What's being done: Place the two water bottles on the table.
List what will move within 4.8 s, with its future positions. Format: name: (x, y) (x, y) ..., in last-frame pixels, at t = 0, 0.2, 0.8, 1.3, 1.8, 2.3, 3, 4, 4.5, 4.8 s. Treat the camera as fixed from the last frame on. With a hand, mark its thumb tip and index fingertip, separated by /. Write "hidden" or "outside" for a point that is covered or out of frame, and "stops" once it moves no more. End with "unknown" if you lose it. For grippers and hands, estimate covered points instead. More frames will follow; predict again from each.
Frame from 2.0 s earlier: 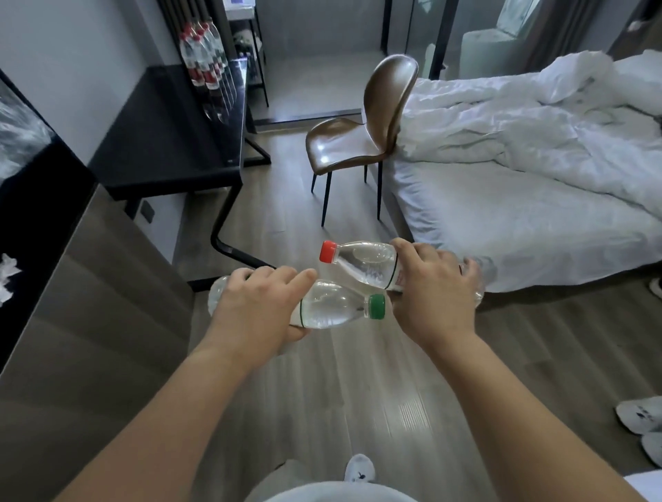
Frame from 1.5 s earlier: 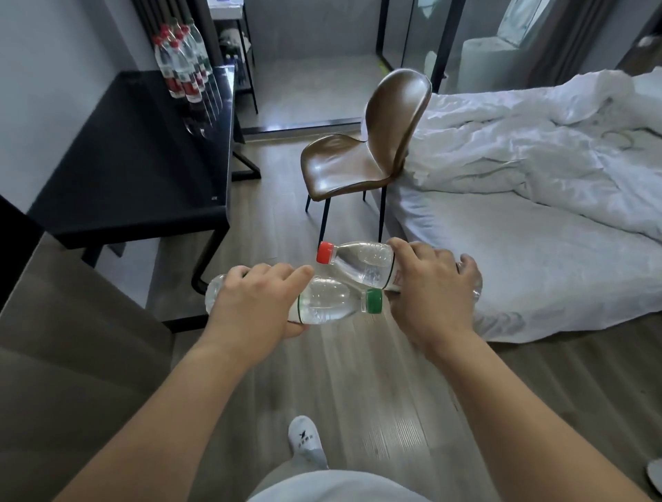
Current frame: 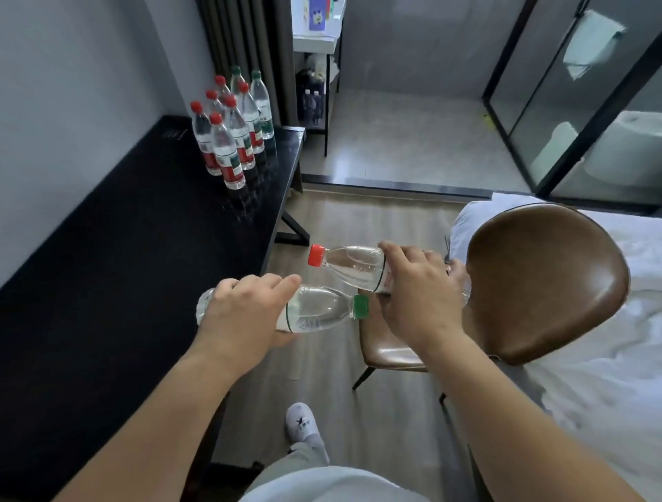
green-capped water bottle: (281, 308) (258, 254) (192, 201) (190, 196) (200, 229) (219, 245) (250, 191) (231, 205) stops
red-capped water bottle: (390, 272) (357, 224) (264, 159) (222, 153) (215, 180) (231, 203) (260, 166) (246, 177) stops
left hand: (291, 340)/(285, 288) (272, 275)/(262, 233) (213, 214)/(193, 179) (214, 189)/(183, 171) (221, 221)/(189, 206) (239, 243)/(215, 231) (265, 186)/(239, 182) (241, 197)/(226, 197) (241, 201)/(224, 201) (247, 197)/(224, 201)
right hand: (378, 298)/(384, 245) (348, 241)/(347, 195) (266, 173)/(249, 136) (235, 161)/(204, 137) (226, 187)/(196, 169) (243, 211)/(217, 197) (259, 182)/(245, 160) (258, 193)/(236, 184) (248, 198)/(232, 181) (255, 195)/(230, 184)

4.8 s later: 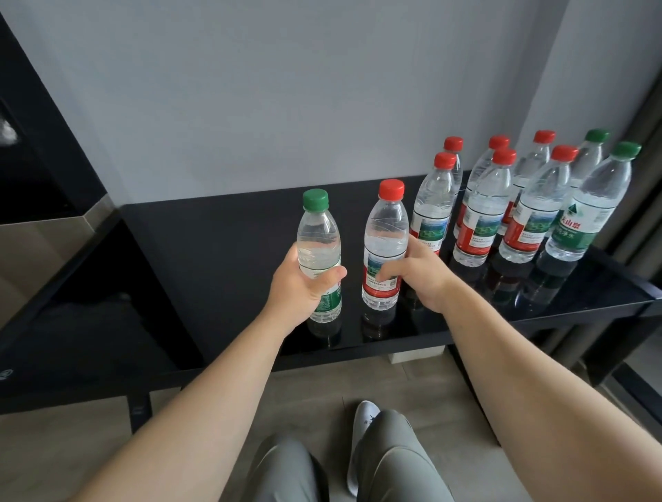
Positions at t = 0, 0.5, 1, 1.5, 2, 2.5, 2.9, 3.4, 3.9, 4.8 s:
green-capped water bottle: (320, 259) (326, 265) (328, 243) (333, 217) (340, 207) (355, 201) (360, 199) (354, 198) stops
red-capped water bottle: (385, 247) (384, 251) (385, 231) (381, 212) (392, 200) (400, 197) stops
left hand: (347, 268)/(326, 248) (348, 278)/(341, 182) (321, 258)/(333, 194) (328, 230)/(339, 177) (338, 218)/(349, 169) (358, 212)/(367, 167) (362, 212)/(374, 165) (339, 215)/(332, 147) (334, 243)/(297, 183) (285, 220)/(257, 192)
right hand: (376, 281)/(371, 243) (366, 249)/(382, 162) (397, 238)/(375, 180) (398, 215)/(374, 167) (397, 195)/(387, 177) (396, 185)/(393, 167) (396, 187)/(393, 165) (394, 195)/(395, 144) (383, 218)/(422, 167) (304, 211)/(328, 179)

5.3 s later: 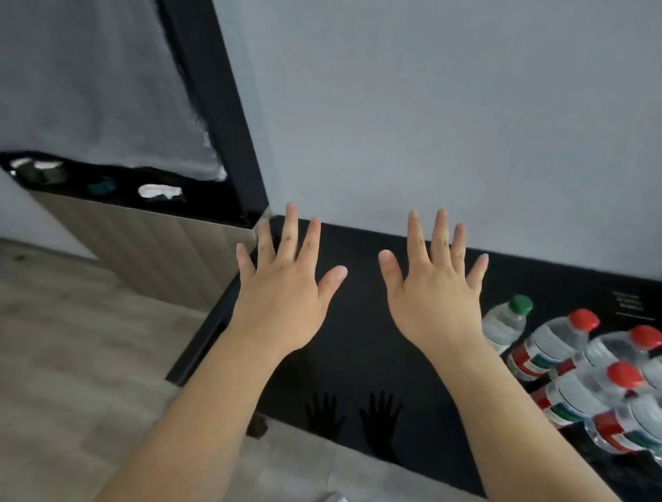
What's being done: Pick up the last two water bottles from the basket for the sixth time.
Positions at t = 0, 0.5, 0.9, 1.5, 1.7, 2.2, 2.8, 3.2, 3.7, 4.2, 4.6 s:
left hand: (342, 265)/(314, 215) (86, 309)/(35, 263) outside outside outside outside outside outside outside outside outside
right hand: (388, 251)/(418, 211) (137, 270)/(165, 213) outside outside outside outside outside outside outside outside outside

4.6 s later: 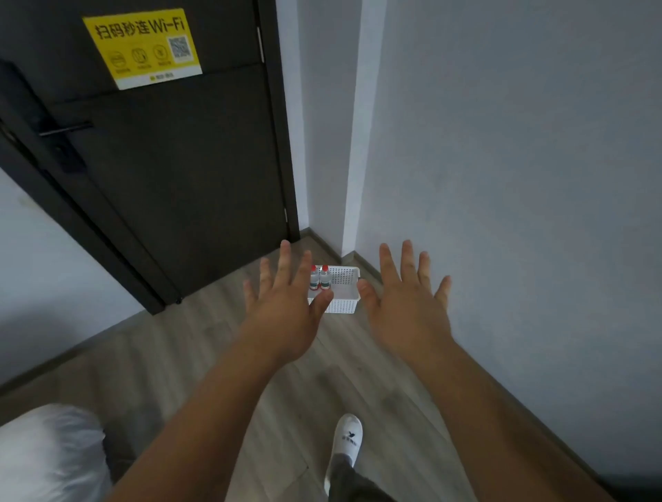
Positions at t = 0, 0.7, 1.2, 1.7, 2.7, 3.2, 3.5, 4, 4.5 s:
red-capped water bottle: (313, 277) (313, 277) (313, 277) (313, 277) (313, 277) (313, 277) (315, 278) (325, 281) (327, 284)
red-capped water bottle: (325, 277) (325, 277) (325, 277) (325, 277) (325, 277) (325, 277) (325, 278) (336, 281) (337, 285)
left hand: (328, 287)/(307, 248) (303, 180)/(289, 163) (302, 175)/(295, 164) (315, 222)/(309, 213) (317, 279)/(314, 262) (315, 277)/(313, 260) (315, 272)/(314, 269) (327, 274)/(326, 271) (329, 277)/(328, 275)
right hand: (361, 279)/(385, 240) (328, 172)/(344, 160) (314, 166)/(331, 159) (322, 218)/(334, 211) (326, 277)/(332, 264) (321, 273)/(326, 260) (323, 270)/(325, 269) (333, 273)/(335, 270) (335, 276)/(337, 273)

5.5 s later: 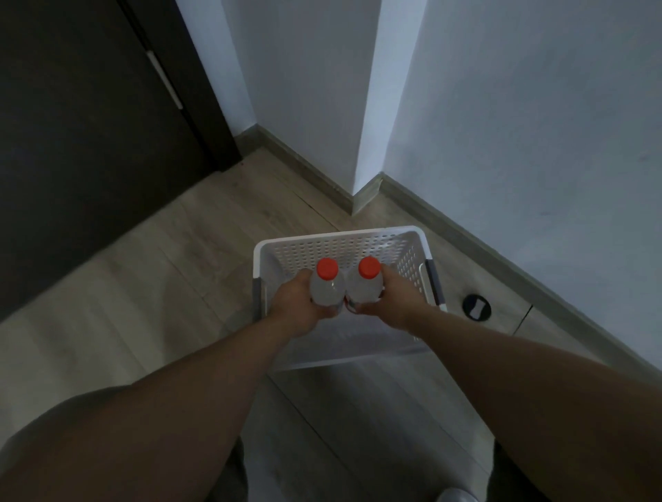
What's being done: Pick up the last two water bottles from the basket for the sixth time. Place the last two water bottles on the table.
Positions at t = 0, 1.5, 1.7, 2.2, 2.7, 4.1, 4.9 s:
red-capped water bottle: (327, 288) (299, 254) (309, 269) (322, 277) (456, 1) hidden hidden
red-capped water bottle: (364, 286) (433, 191) (429, 205) (426, 209) outside hidden hidden
left hand: (349, 305)/(329, 274) (317, 284)/(307, 225) (320, 294)/(320, 229) (304, 313)/(321, 246) unknown
right hand: (347, 305)/(357, 268) (410, 220)/(439, 167) (430, 232)/(431, 172) (429, 239)/(429, 175) unknown

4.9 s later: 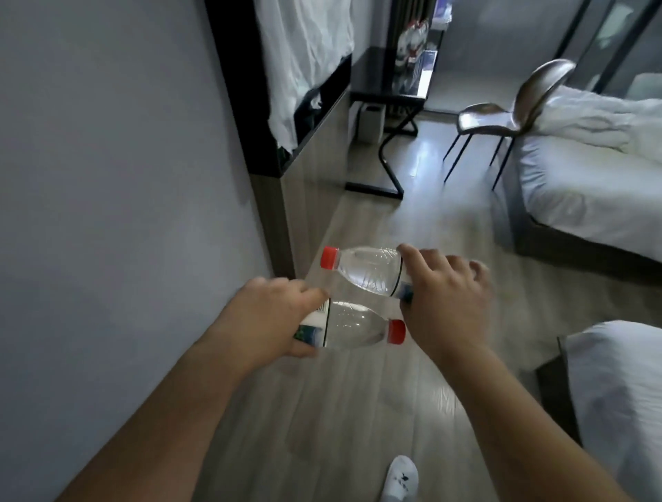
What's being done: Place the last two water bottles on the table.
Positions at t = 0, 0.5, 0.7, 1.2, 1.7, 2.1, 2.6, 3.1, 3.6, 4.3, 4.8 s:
red-capped water bottle: (316, 322) (453, 224) (461, 199) (455, 137) (468, 109) (479, 83) (474, 62) (468, 51) (465, 36) (446, 27) (426, 27)
red-capped water bottle: (405, 274) (535, 201) (538, 183) (520, 132) (522, 105) (525, 76) (510, 59) (500, 48) (491, 33) (464, 25) (436, 24)
left hand: (323, 343)/(331, 286) (454, 242)/(462, 205) (463, 215)/(471, 182) (456, 147)/(469, 125) (470, 116)/(480, 99) (481, 89)/(486, 75) (476, 67)/(481, 55) (470, 55)/(475, 45) (468, 40)/(467, 33) (449, 30)/(449, 22) (431, 30)/(424, 24)
right hand: (415, 298)/(408, 252) (538, 216)/(543, 179) (544, 198)/(547, 163) (524, 145)/(530, 117) (524, 116)/(529, 95) (528, 86)/(530, 67) (514, 67)/(515, 51) (502, 56)/(504, 41) (494, 39)/(493, 27) (466, 29)/(465, 19) (439, 30)/(434, 20)

